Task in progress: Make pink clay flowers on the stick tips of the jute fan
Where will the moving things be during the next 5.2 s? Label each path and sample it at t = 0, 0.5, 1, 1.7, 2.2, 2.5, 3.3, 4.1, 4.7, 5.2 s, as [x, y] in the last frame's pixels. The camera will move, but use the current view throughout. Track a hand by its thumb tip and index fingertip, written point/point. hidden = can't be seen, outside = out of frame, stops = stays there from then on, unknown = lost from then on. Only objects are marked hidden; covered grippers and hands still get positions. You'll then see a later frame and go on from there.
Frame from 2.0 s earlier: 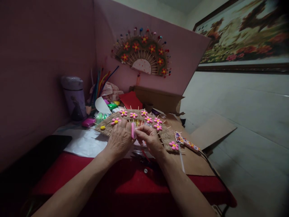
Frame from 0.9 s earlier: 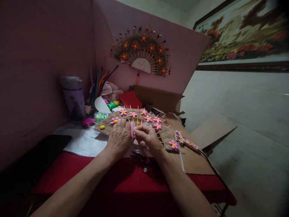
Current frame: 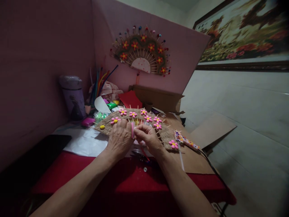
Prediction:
clear packet of light pink clay: [133, 130] [133, 129] [136, 129] [135, 135] stops
left hand: [132, 130]/[130, 129] [132, 131]/[130, 129] [134, 136]/[137, 124] [136, 131]/[131, 133] [137, 130]/[129, 136] [137, 130]/[132, 136] stops
right hand: [135, 129]/[135, 134] [135, 129]/[135, 132] [142, 127]/[143, 130] [139, 134]/[140, 136] [136, 133]/[136, 137] [136, 132]/[136, 136] [134, 132]/[135, 136] stops

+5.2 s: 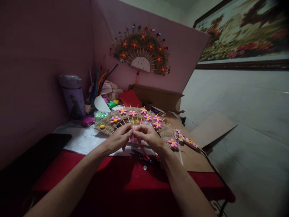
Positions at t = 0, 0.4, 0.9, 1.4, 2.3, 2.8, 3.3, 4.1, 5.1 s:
clear packet of light pink clay: [133, 134] [133, 135] [133, 135] [133, 135] [134, 126] [133, 122] [132, 123] [130, 123] [129, 124]
left hand: [137, 129]/[132, 135] [136, 130]/[132, 135] [137, 129]/[132, 134] [137, 129]/[132, 135] [132, 129]/[131, 133] [133, 129]/[133, 135] [133, 131]/[133, 135] [133, 128]/[130, 134] [134, 123]/[129, 127]
right hand: [133, 133]/[135, 134] [133, 131]/[136, 135] [134, 132]/[135, 135] [133, 133]/[134, 135] [134, 129]/[136, 135] [135, 132]/[134, 135] [135, 131]/[133, 136] [139, 131]/[135, 128] [140, 127]/[137, 121]

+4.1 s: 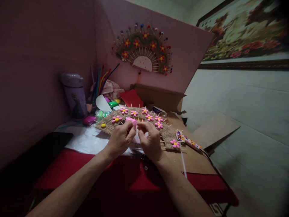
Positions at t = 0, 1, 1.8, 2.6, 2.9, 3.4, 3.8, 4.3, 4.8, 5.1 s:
clear packet of light pink clay: [132, 122] [130, 123] [130, 126] [129, 127] [131, 129] [131, 129] [130, 130] [130, 130] [134, 127] [133, 125]
left hand: [134, 128]/[131, 133] [136, 123]/[130, 127] [132, 118]/[129, 128] [131, 117]/[128, 130] [132, 119]/[128, 133] [133, 120]/[127, 134] [133, 120]/[126, 134] [134, 121]/[125, 134] [129, 117]/[133, 121] [139, 127]/[137, 127]
right hand: [141, 131]/[136, 128] [141, 126]/[138, 121] [138, 128]/[137, 127] [136, 132]/[135, 132] [139, 130]/[137, 128] [139, 130]/[139, 132] [137, 134]/[137, 132] [135, 134]/[137, 134] [143, 125]/[144, 130] [144, 122]/[142, 129]

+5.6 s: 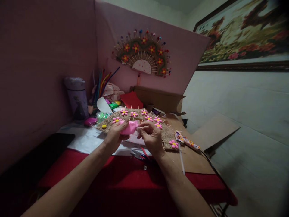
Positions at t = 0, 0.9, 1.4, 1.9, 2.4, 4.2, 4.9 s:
left hand: [130, 119]/[129, 125] [128, 117]/[128, 128] [127, 117]/[127, 126] [128, 117]/[128, 127] [130, 118]/[127, 130] [126, 116]/[122, 128] [129, 118]/[124, 129]
right hand: [137, 129]/[139, 128] [136, 129]/[136, 123] [135, 131]/[137, 126] [133, 131]/[134, 126] [130, 135]/[133, 131] [134, 133]/[131, 128] [132, 134]/[131, 132]

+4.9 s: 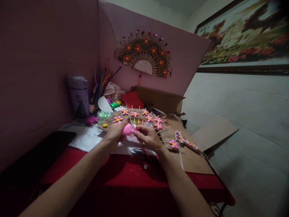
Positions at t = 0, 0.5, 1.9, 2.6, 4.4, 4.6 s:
right hand: [133, 133]/[132, 131] [131, 135]/[131, 135] [134, 134]/[132, 130] [132, 135]/[132, 137] [130, 137]/[126, 131] [131, 136]/[128, 130]

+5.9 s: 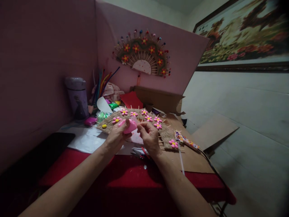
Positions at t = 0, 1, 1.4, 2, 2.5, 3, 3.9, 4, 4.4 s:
clear packet of light pink clay: [129, 126] [134, 132] [133, 134] [132, 134] [132, 134] [131, 133] [119, 96] [119, 98] [122, 105]
small lump of pink clay: hidden hidden hidden hidden hidden hidden [147, 128] [142, 127] [140, 126]
left hand: [129, 119]/[130, 123] [136, 126]/[135, 128] [136, 128]/[135, 129] [135, 127]/[134, 130] [135, 126]/[133, 128] [134, 124]/[132, 127] [117, 101]/[110, 104] unknown
right hand: [137, 125]/[137, 128] [141, 126]/[142, 131] [140, 126]/[141, 132] [136, 129]/[137, 132] [137, 128]/[139, 132] [138, 126]/[139, 130] [147, 118]/[143, 121] [144, 120]/[143, 119] [139, 127]/[142, 118]

